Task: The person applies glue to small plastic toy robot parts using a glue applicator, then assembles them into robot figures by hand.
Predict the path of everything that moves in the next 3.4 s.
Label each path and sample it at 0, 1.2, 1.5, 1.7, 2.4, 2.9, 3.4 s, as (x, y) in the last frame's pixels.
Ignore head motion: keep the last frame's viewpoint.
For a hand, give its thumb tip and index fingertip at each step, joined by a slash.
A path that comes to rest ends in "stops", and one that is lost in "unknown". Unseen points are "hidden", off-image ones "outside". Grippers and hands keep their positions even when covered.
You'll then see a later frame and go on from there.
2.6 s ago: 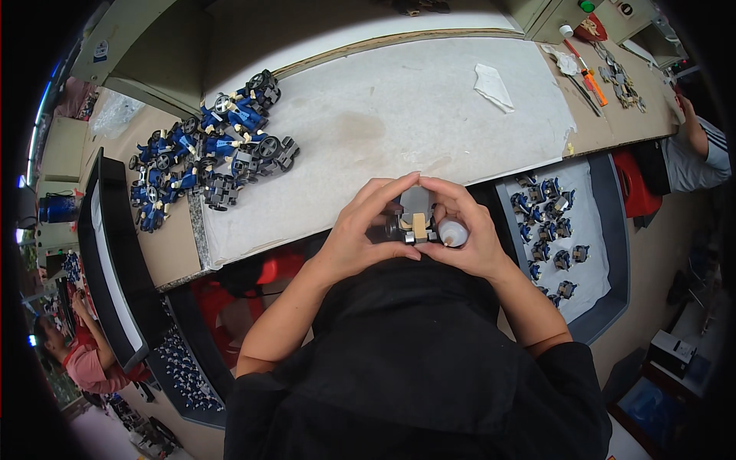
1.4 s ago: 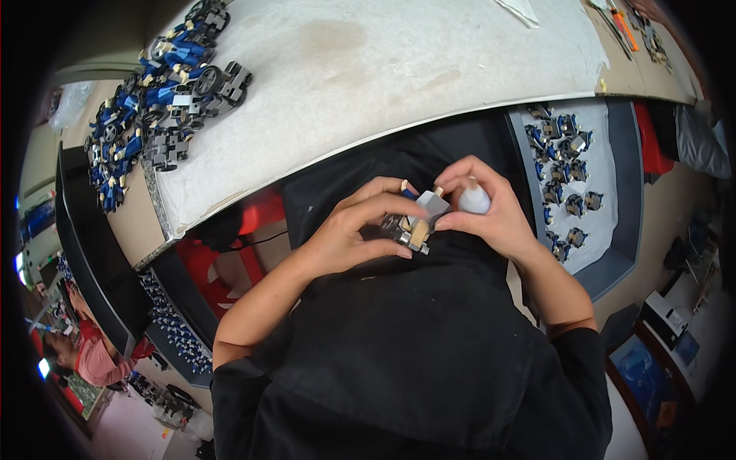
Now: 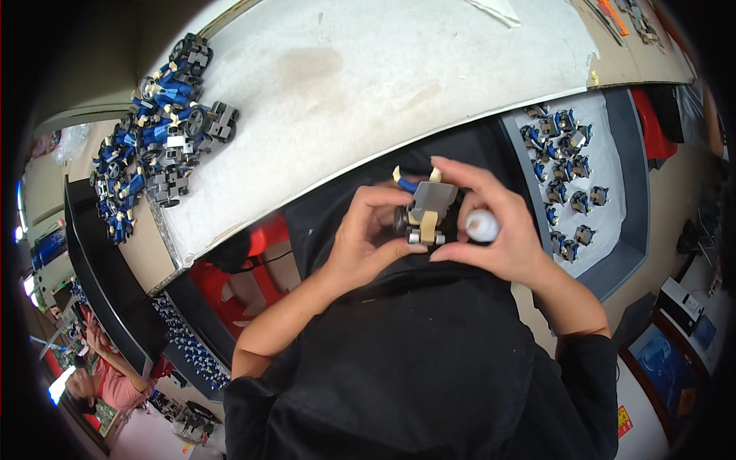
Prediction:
translucent needle-tip glue bottle: (482, 225) (518, 224) (618, 200) (611, 191) (555, 126) (416, 63) (459, 109)
blue toy figure in wheelchair: (423, 209) (459, 221) (608, 179) (601, 182) hidden hidden hidden
blue toy figure in wheelchair: (214, 122) (214, 122) (214, 122) (222, 113) (253, 84) (287, 102) (278, 101)
left hand: (418, 249)/(407, 199) (439, 250)/(471, 181) (371, 204)/(366, 138) (241, 162)/(224, 126) (262, 117)/(251, 100) (285, 140)/(262, 69) (298, 134)/(263, 87)
right hand: (437, 250)/(437, 169) (483, 234)/(494, 204) (606, 181)/(614, 186) (601, 180)/(611, 182) (520, 102)/(529, 93) (399, 83)/(401, 34) (437, 120)/(468, 90)

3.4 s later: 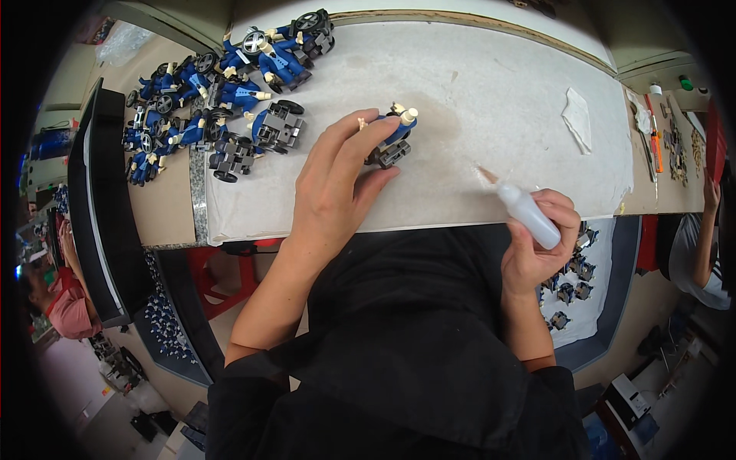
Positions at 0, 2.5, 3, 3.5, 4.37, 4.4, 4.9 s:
translucent needle-tip glue bottle: (528, 214) (471, 211) (568, 145) outside (571, 155) (568, 164) (483, 185)
blue toy figure in wheelchair: (390, 137) (391, 136) (386, 125) (407, 143) (418, 129) (419, 129) (425, 128)
gray and tan toy backrest: hidden hidden hidden hidden (527, 127) (518, 134) (430, 150)
left hand: (386, 171)/(389, 120) (391, 166)/(389, 116) (388, 163)/(380, 101) (406, 178)/(404, 119) (406, 160)/(412, 110) (407, 159)/(414, 110) (412, 158)/(420, 108)
right hand: (508, 215)/(541, 203) (443, 218)/(480, 200) (546, 154)/(573, 141) outside (531, 135)/(538, 108) (524, 142)/(531, 116) (450, 159)/(445, 143)

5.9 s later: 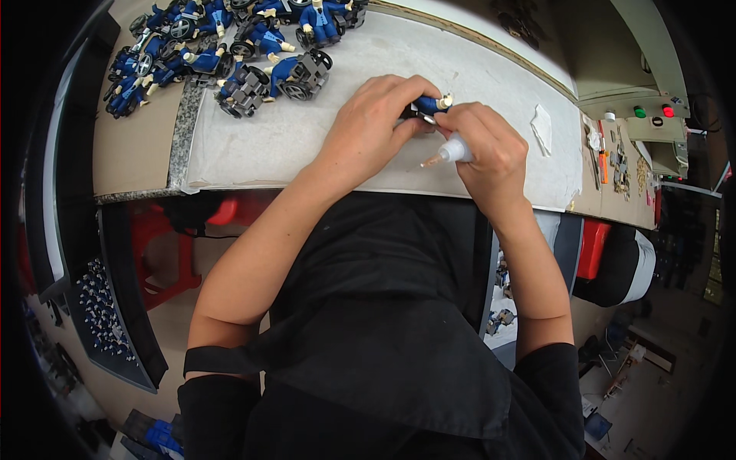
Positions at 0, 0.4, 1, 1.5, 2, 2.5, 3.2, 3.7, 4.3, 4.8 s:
translucent needle-tip glue bottle: (455, 149) (450, 135) (492, 238) (475, 257) (492, 261) (438, 292) (516, 322) (535, 296) (527, 195) (519, 186)
blue toy figure in wheelchair: (425, 109) (420, 101) (464, 205) (450, 229) (448, 255) (405, 287) (509, 311) hidden hidden hidden
blue toy figure in wheelchair: (351, 11) (351, 11) (351, 11) (351, 11) (351, 11) (351, 11) (351, 11) (371, 22) (419, 114) (417, 106)
gray and tan toy backrest: (424, 117) (428, 111) (468, 197) (453, 222) (460, 258) (415, 294) hidden hidden hidden hidden
left hand: (421, 124)/(430, 98) (422, 117)/(427, 89) (447, 252)/(478, 167) (437, 263)/(464, 196) (424, 290)/(463, 238) (391, 309)/(430, 276) (377, 119)/(390, 78) (372, 37)/(381, 14) (403, 142)/(420, 120) (409, 135)/(424, 71)
right hand: (453, 131)/(446, 120) (450, 123)/(450, 108) (449, 243)/(486, 174) (433, 257)/(472, 205) (459, 270)/(476, 227) (412, 304)/(428, 285) (510, 316)/(519, 316) (531, 277)/(538, 274) (503, 185)/(535, 168) (505, 190)/(523, 172)

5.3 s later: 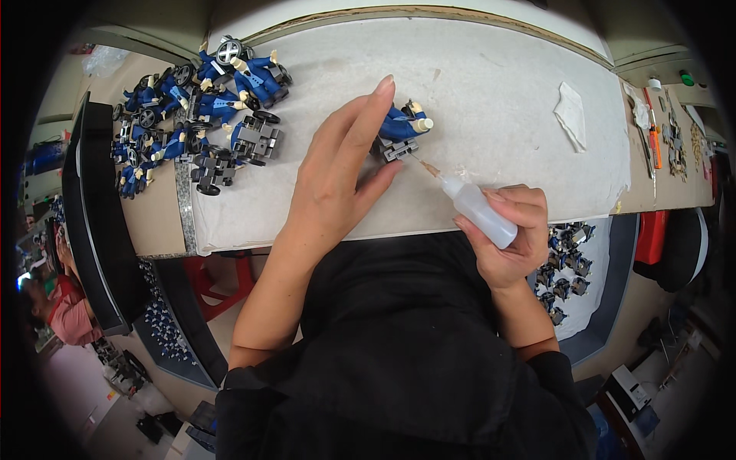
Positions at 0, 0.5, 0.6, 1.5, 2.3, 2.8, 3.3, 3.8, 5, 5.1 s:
translucent needle-tip glue bottle: (482, 213) (470, 211) (469, 211) (472, 215) (516, 206) outside outside (499, 237) (457, 170) (453, 173)
gray and tan toy backrest: hidden hidden hidden hidden hidden hidden outside (448, 220) (403, 143) (401, 143)
right hand: (451, 216)/(490, 197) (437, 216)/(477, 195) (437, 217)/(476, 196) (441, 221)/(479, 202) (484, 209)/(533, 188) outside (499, 0)/outside (454, 224)/(457, 212) (424, 146)/(418, 137) (424, 146)/(417, 138)

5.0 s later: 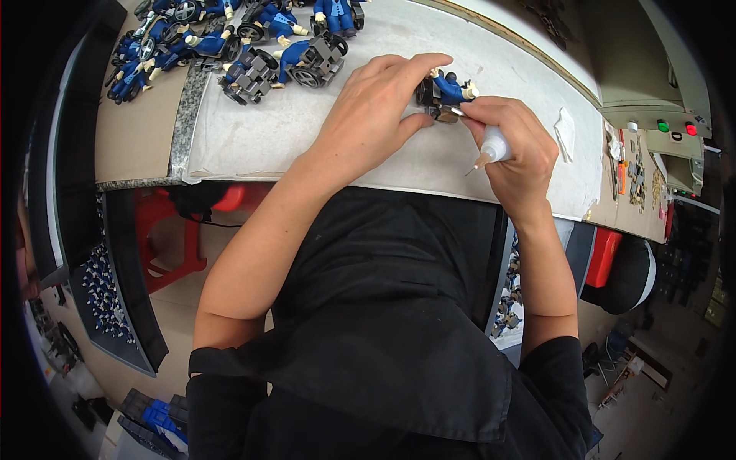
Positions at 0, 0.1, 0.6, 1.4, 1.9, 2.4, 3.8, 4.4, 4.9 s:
translucent needle-tip glue bottle: (495, 145) (490, 147) (484, 147) (513, 196) (503, 228) (491, 238) (460, 268) (535, 287) (541, 296)
blue toy figure in wheelchair: (446, 95) (444, 95) (444, 97) (490, 151) (486, 197) (496, 201) (441, 265) (520, 259) hidden
gray and tan toy backrest: (452, 112) (450, 112) (454, 115) (488, 141) (482, 187) (488, 189) (440, 266) hidden hidden
left hand: (427, 119)/(452, 61) (427, 119)/(451, 61) (442, 122)/(442, 82) (495, 161)/(480, 122) (470, 238)/(506, 161) (473, 240)/(468, 128) (415, 286)/(449, 252) (479, 277)/(523, 253) (344, 21)/outside
right hand: (467, 121)/(471, 109) (466, 121)/(469, 110) (467, 125)/(470, 112) (470, 186)/(519, 119) (459, 224)/(506, 168) (454, 226)/(513, 174) (436, 278)/(447, 252) (524, 271)/(528, 266) (538, 284)/(541, 283)

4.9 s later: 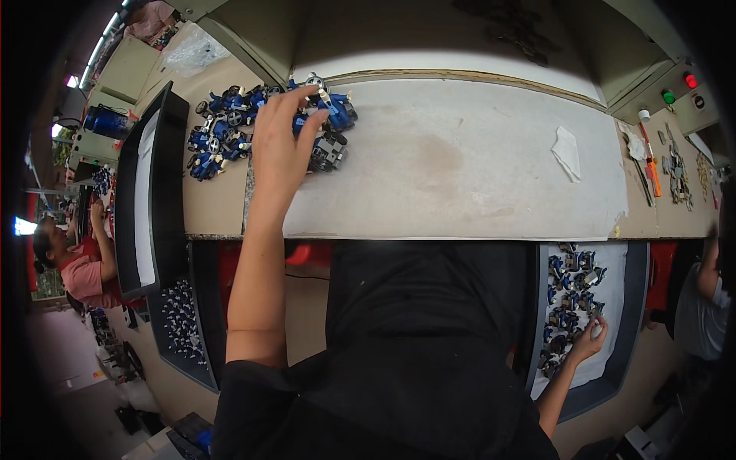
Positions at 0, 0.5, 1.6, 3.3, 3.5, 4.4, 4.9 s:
translucent needle-tip glue bottle: (597, 331) (551, 226) (495, 210) (496, 213) (492, 215) stops
blue toy figure in wheelchair: (335, 112) (413, 127) (438, 149) (441, 149) (441, 151) (437, 148) (434, 146)
left hand: (336, 118)/(327, 94) (395, 141)/(411, 133) (424, 176)/(435, 125) (424, 176)/(436, 122) (419, 176)/(429, 122) (426, 176)/(431, 116) (426, 176)/(423, 111)
right hand: (593, 319)/(597, 318) (528, 213)/(542, 191) (474, 216)/(498, 198) stops

